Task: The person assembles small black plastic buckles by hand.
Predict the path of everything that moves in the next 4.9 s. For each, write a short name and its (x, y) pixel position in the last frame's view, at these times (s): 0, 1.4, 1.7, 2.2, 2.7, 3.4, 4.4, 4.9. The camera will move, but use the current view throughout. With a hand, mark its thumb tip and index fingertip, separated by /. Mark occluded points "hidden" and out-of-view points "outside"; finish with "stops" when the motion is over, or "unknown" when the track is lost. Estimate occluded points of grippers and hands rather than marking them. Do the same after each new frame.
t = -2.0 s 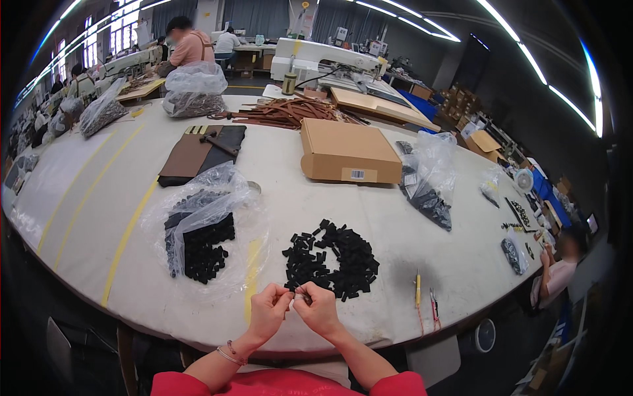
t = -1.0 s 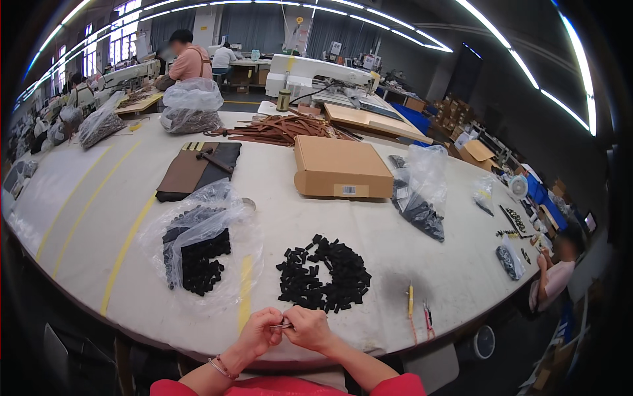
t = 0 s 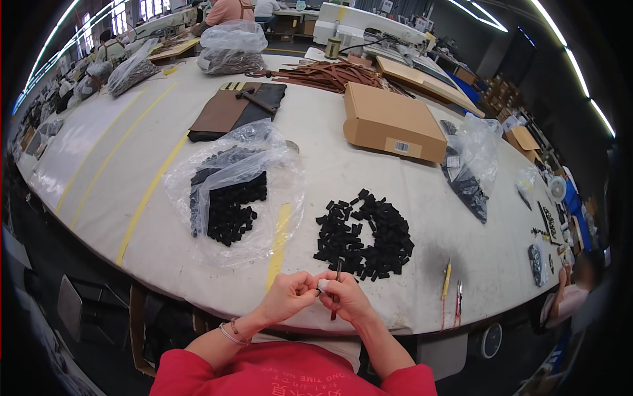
metal tweezers: (336, 287) (312, 272) (309, 278) (318, 262) (310, 269) (344, 283) (344, 267) (345, 266)
small black buckle piece: (318, 291) (303, 268) (300, 273) (312, 255) (303, 261) (330, 282) (329, 268) (331, 270)
left hand: (314, 291)/(314, 290) (299, 267)/(306, 264) (296, 271)/(303, 269) (301, 276)/(307, 275) (289, 257)/(297, 265) (320, 285)/(327, 274) (322, 267)/(323, 278) (327, 273)/(325, 283)
right hand: (322, 283)/(317, 283) (315, 276)/(311, 277) (313, 280)/(306, 283) (318, 268)/(314, 263) (319, 276)/(318, 266) (331, 281)/(332, 281) (333, 275)/(331, 272) (336, 277)/(335, 275)

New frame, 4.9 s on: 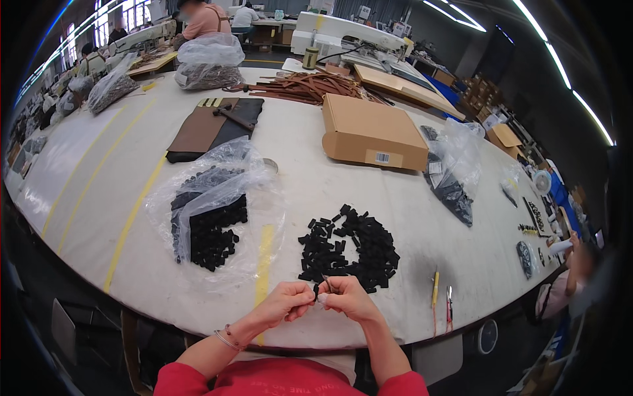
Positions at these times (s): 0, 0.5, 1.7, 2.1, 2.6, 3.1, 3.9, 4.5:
metal tweezers: (328, 285) (317, 284) (308, 301) (324, 288) (312, 300) (310, 279) (312, 290) (303, 293)
small black buckle piece: (315, 290) (306, 284) (302, 298) (301, 295) (301, 309) (298, 307) (293, 303) hidden
left hand: (311, 293)/(310, 304) (302, 288)/(297, 289) (301, 287)/(300, 293) (297, 295)/(298, 295) (296, 308)/(296, 309) (300, 307)/(300, 306) (289, 302)/(288, 299) (289, 298)/(288, 294)
right hand: (320, 297)/(320, 295) (311, 288)/(311, 288) (308, 296)/(311, 294) (306, 295)/(307, 291) (304, 307)/(302, 302) (298, 287)/(301, 286) (295, 302)/(300, 300) (293, 295)/(299, 296)

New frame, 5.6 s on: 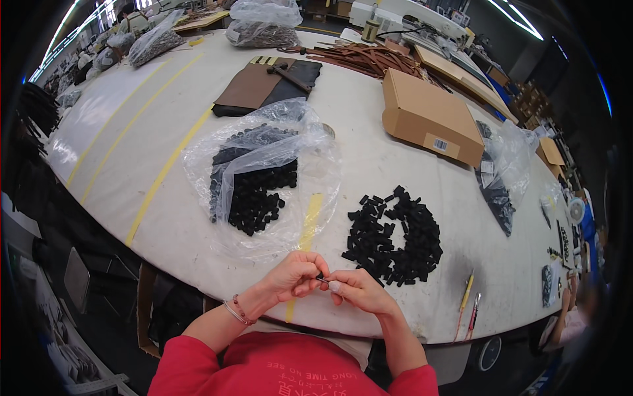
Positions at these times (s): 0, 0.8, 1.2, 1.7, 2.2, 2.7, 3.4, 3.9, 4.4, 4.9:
metal tweezers: (327, 282) (339, 260) (334, 268) (362, 255) (400, 219) (357, 261) (356, 260) (353, 263) (343, 280) (353, 266)
small black buckle piece: (320, 276) (332, 251) (326, 263) (297, 221) hidden hidden hidden hidden hidden hidden
small black buckle piece: hidden hidden hidden hidden hidden (344, 254) (338, 271) (338, 261) (335, 274) (331, 271)
left hand: (316, 274)/(324, 273) (322, 271)/(328, 270) (315, 260)/(328, 270) (292, 223)/(303, 230) (300, 227)/(311, 228) (337, 258)/(338, 258) (328, 266)/(332, 264) (331, 266)/(331, 266) (332, 262)/(331, 269) (328, 270)/(326, 272)
right hand: (332, 285)/(323, 288) (340, 266)/(338, 254) (338, 274)/(336, 261) (360, 260)/(363, 253) (397, 229)/(397, 219) (345, 260)/(347, 247) (345, 272)/(341, 269) (342, 263)/(343, 266) (341, 270)/(343, 269) (340, 273)/(338, 268)

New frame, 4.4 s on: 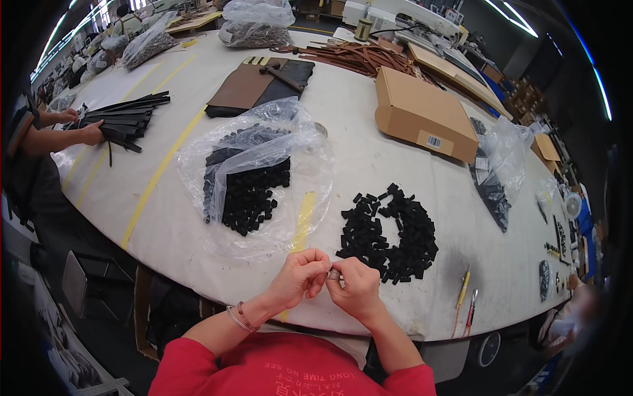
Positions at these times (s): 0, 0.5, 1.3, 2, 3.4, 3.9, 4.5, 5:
metal tweezers: (337, 278) (347, 264) (339, 257) (327, 267) (388, 224) (376, 234) (345, 255) (344, 260)
small black buckle piece: (329, 272) (325, 269) (322, 264) (318, 260) hidden hidden hidden hidden
small black buckle piece: hidden hidden hidden hidden hidden (361, 238) (334, 260) (331, 258)
left hand: (326, 261)/(325, 267) (322, 269)/(320, 271) (323, 264)/(322, 261) (312, 260)/(320, 256) (256, 209)/(269, 219) (324, 241)/(328, 244) (330, 255)/(332, 258) (327, 262)/(325, 262)
right hand: (335, 268)/(337, 267) (334, 271)/(332, 267) (329, 261)/(333, 259) (331, 272)/(327, 269) (379, 231)/(384, 227) (362, 242)/(367, 238) (340, 263)/(340, 261) (336, 261)/(340, 259)

